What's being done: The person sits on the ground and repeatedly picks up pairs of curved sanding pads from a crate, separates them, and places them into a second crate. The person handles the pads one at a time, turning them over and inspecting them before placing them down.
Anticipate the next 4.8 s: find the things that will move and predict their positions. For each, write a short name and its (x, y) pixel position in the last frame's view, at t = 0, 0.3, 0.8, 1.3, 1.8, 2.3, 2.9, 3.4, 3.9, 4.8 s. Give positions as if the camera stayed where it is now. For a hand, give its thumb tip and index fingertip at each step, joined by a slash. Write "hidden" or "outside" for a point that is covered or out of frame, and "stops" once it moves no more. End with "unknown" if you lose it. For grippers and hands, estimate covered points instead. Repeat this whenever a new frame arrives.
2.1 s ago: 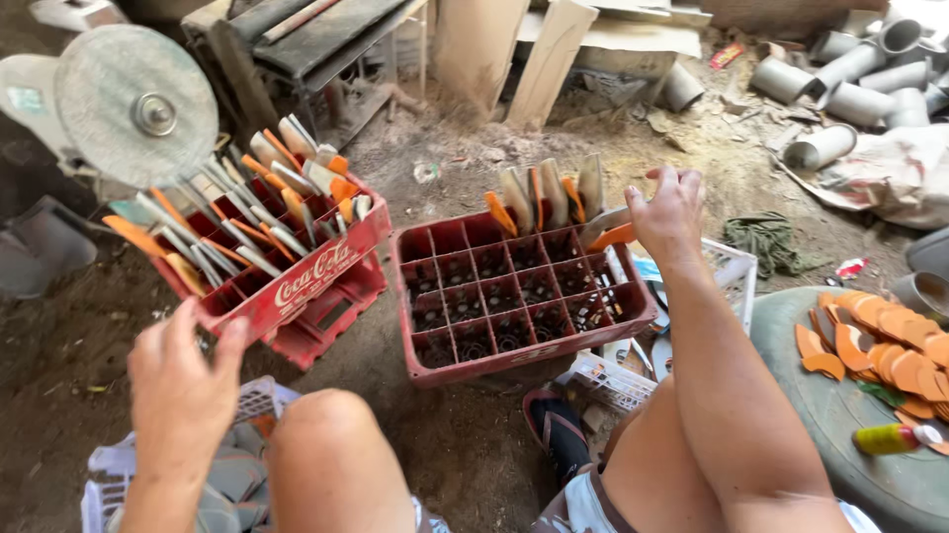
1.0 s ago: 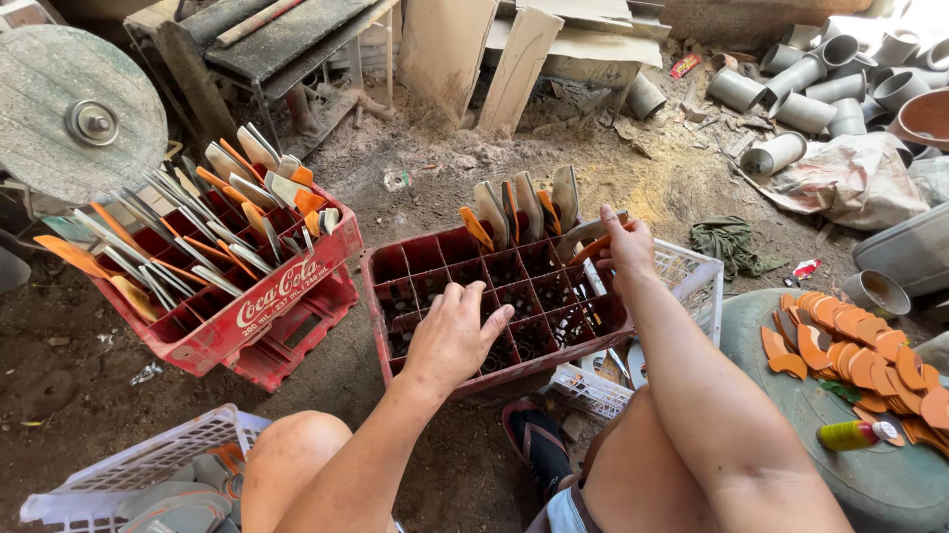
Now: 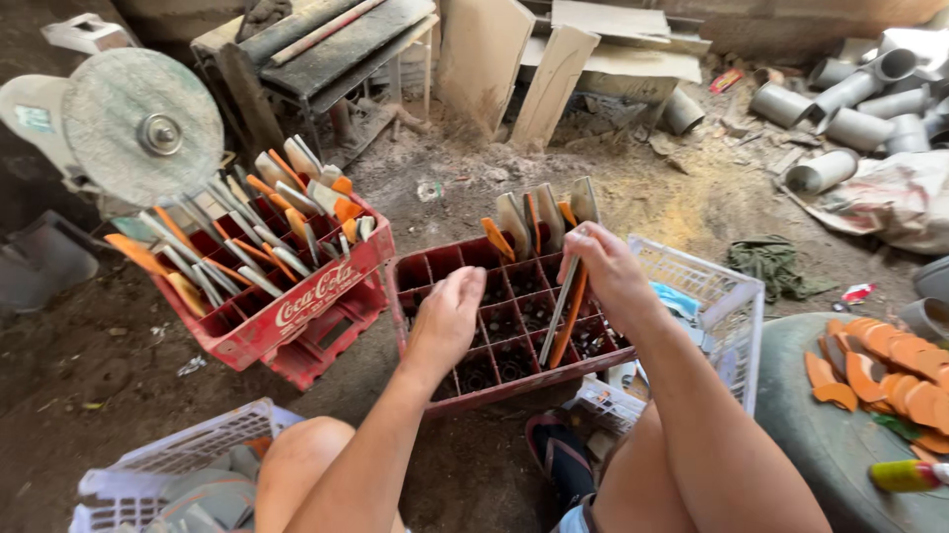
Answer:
orange curved pad: (569, 314) (527, 328) (493, 284) (505, 266) (629, 234) (515, 263) (516, 245) (566, 236) (527, 256) (504, 263)
gray curved pad: (559, 308) (517, 327) (483, 285) (489, 282) (473, 281) (478, 264) (449, 257) (436, 285) (462, 291) (459, 290)
beige-gray curved pad: hidden hidden hidden (497, 281) (483, 284) (489, 261) (487, 249) (537, 262) (502, 270) (479, 262)
left hand: (485, 273)/(477, 268) (521, 292)/(544, 320) (475, 264)/(485, 267) (482, 266)/(492, 272) (461, 260)/(483, 246) (472, 264)/(493, 252) (459, 247)/(476, 248) (443, 244)/(455, 231) (479, 252)/(493, 249) (473, 259)/(497, 244)
right hand: (574, 236)/(570, 253) (536, 245)/(527, 257) (491, 321)/(502, 301) (502, 317)/(507, 305) (598, 259)/(598, 253) (482, 317)/(497, 292) (488, 297)/(511, 285) (532, 283)/(531, 275) (501, 313)/(508, 304) (508, 310)/(524, 283)

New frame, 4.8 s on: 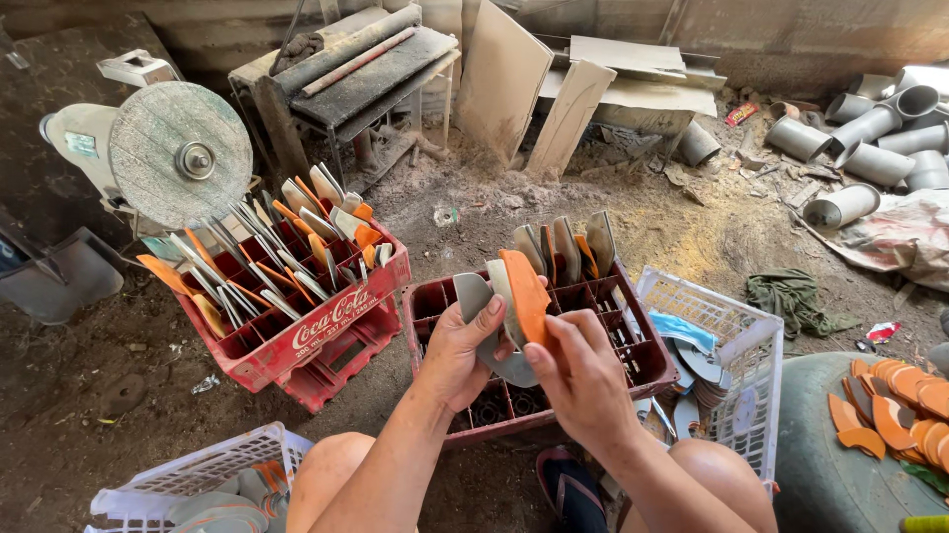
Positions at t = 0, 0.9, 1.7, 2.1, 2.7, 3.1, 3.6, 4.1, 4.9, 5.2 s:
orange curved pad: (529, 301) (520, 314) (509, 322) (489, 324) (468, 328) (459, 336) (458, 343) (455, 337) (471, 340) (475, 331)
gray curved pad: (485, 326) (483, 328) (471, 324) (456, 330) (432, 322) (424, 322) (419, 308) (414, 305) (430, 317) (433, 319)
left hand: (499, 297)/(522, 282) (501, 309)/(523, 278) (483, 297)/(510, 273) (455, 288)/(491, 265) (428, 284)/(473, 261) (416, 282)/(468, 261) (416, 283)/(467, 264) (408, 283)/(462, 259) (420, 313)/(482, 270) (425, 303)/(480, 270)
right hand: (533, 347)/(547, 320) (519, 361)/(533, 334) (509, 380)/(529, 328) (509, 392)/(523, 338) (514, 410)/(529, 337) (514, 421)/(534, 333) (509, 431)/(530, 342) (525, 413)/(531, 344) (548, 369)/(530, 365) (555, 354)/(531, 333)

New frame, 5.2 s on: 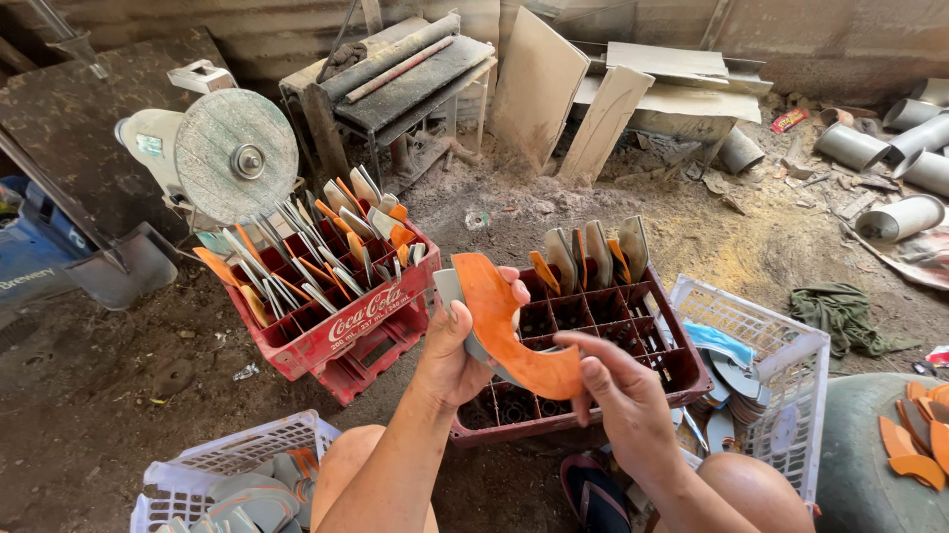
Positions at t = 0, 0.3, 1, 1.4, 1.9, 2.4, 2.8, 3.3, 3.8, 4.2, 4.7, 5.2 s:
orange curved pad: (503, 333) (526, 326) (484, 303) (500, 317) (517, 317) (517, 320) (518, 321) (522, 323) (522, 326) (520, 325) (519, 330) (499, 339)
gray curved pad: (463, 320) (504, 347) (495, 364) (559, 313) (543, 316) (534, 319) (534, 321) (537, 321) (536, 326) (534, 325) (533, 329) (516, 334)
left hand: (456, 304)/(509, 274) (466, 302)/(512, 269) (436, 281)/(460, 259) (464, 283)/(496, 259) (506, 293)/(547, 268) (509, 297)/(545, 274) (509, 298)/(544, 275) (514, 301)/(545, 276) (513, 302)/(550, 278) (509, 300)/(548, 282) (509, 300)/(546, 285) (477, 287)/(525, 272)
right hand: (583, 360)/(559, 338) (542, 388)/(597, 301) (511, 419)/(523, 382) (556, 372)/(573, 336) (545, 375)/(560, 340) (538, 381)/(552, 343) (535, 383)/(550, 347) (537, 381)/(548, 345) (536, 383)/(545, 347) (536, 385)/(545, 350) (532, 387)/(545, 351) (524, 403)/(548, 340)

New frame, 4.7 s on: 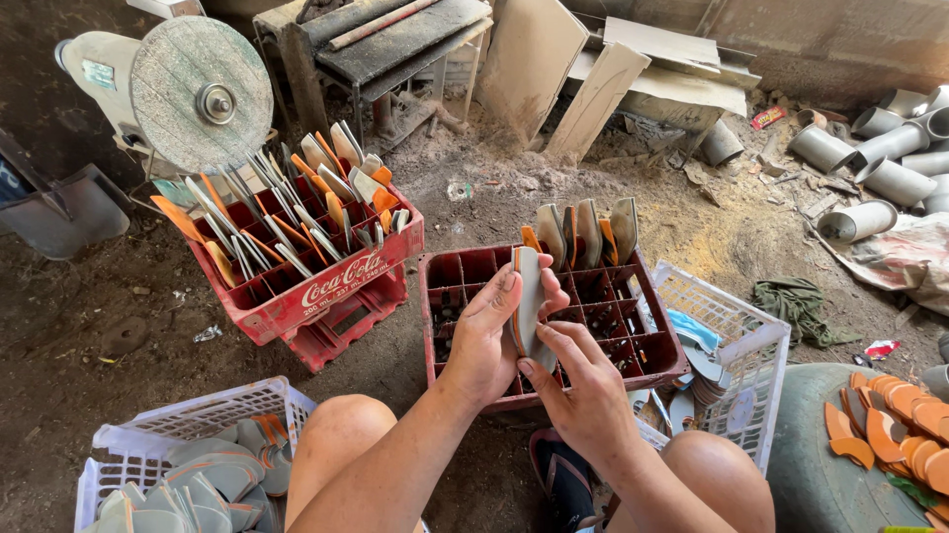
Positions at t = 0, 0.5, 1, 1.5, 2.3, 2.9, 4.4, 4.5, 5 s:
orange curved pad: (515, 303) (493, 312) hidden hidden (518, 290) hidden hidden hidden (526, 316)
gray curved pad: (529, 303) (511, 307) (489, 308) (478, 307) (534, 319) (505, 341) (493, 353) (490, 363) (533, 303)
left hand: (508, 272)/(546, 258) (474, 255)/(524, 244) (444, 240)/(505, 249) (429, 237)/(498, 241) (536, 284)/(554, 269) (486, 251)/(506, 303) (504, 261)/(511, 270) (507, 265)/(514, 271) (508, 247)/(523, 245)
right hand: (524, 362)/(538, 327) (515, 378)/(543, 315) (503, 386)/(521, 332) (530, 365)/(516, 357) (542, 342)/(545, 368) (491, 393)/(528, 393) (500, 376)/(497, 399) (496, 381)/(494, 402) (550, 319)/(535, 361)

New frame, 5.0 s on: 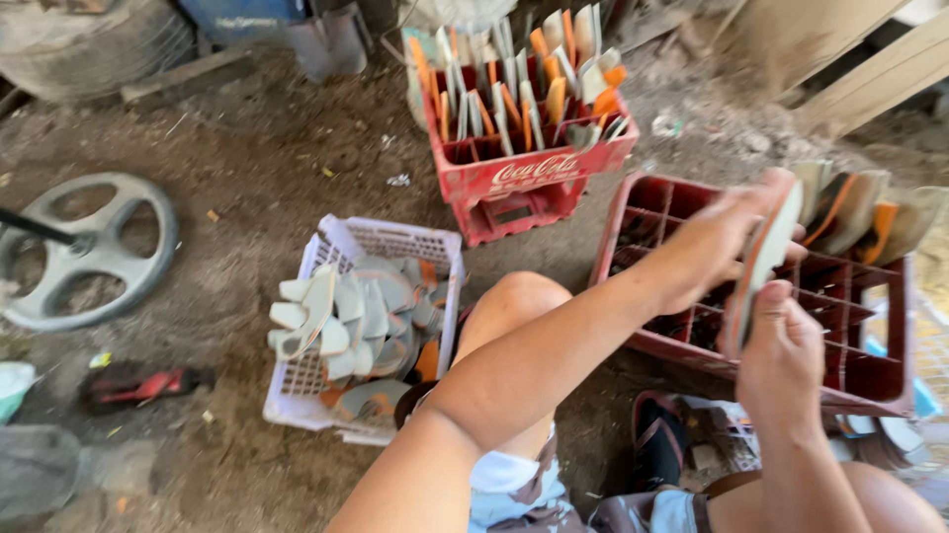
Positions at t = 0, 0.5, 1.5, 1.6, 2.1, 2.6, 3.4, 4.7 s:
gray curved pad: (767, 264) (401, 196) hidden hidden hidden hidden hidden hidden
orange curved pad with dark stain: (879, 231) (879, 231) (879, 231) (879, 231) (893, 231) (918, 241) (834, 256) (847, 262)
gray pointed curved pad: (910, 222) (910, 222) (910, 222) (910, 222) (930, 217) (935, 225) (849, 262) (873, 268)
left hand: (774, 190)/(781, 198) (401, 200)/(395, 183) (439, 250)/(435, 213) (528, 234)/(525, 198) (773, 307)/(765, 286) (767, 329)/(755, 300) (835, 316)/(826, 233) (831, 322)/(836, 235)
right hand: (782, 288)/(735, 324) (663, 346)/(683, 309) (937, 267)/outside (938, 260)/outside (866, 235)/(885, 244) (897, 240)/(918, 241) (871, 250)/(880, 219) (922, 265)/(900, 228)

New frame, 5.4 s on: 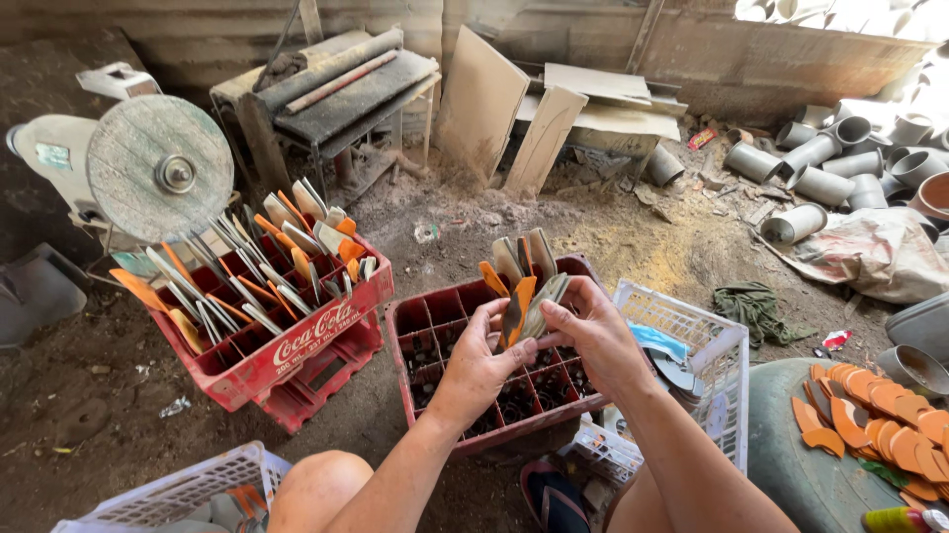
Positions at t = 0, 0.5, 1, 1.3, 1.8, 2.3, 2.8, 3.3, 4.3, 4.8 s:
orange curved pad with dark stain: (517, 311) (520, 308) (439, 302) (451, 307) (486, 301) (432, 317) (444, 314) (459, 315) stops
gray pointed curved pad: (540, 306) (542, 305) (461, 289) (476, 294) (504, 301) (596, 278) (479, 303) (472, 309) stops
gray C-shaped pad: (552, 301) (555, 299) (569, 352) (565, 357) (529, 334) (561, 356) (513, 359) (506, 369) (505, 375) (505, 377)
left hand: (533, 341)/(518, 303) (531, 338)/(523, 303) (448, 288)/(459, 277) (459, 292)/(483, 282) (481, 308)/(502, 304) (386, 281)/(430, 278) (409, 279)/(459, 267) (444, 290)/(481, 270) (457, 295)/(488, 281) (457, 300)/(488, 281)
right hand: (549, 301)/(545, 289) (551, 303)/(551, 283) (577, 300)/(576, 279) (555, 316)/(545, 292) (494, 337)/(503, 321) (593, 295)/(592, 285) (483, 362)/(495, 333) (472, 368)/(486, 338) (473, 374)/(485, 344) (475, 376)/(485, 347)

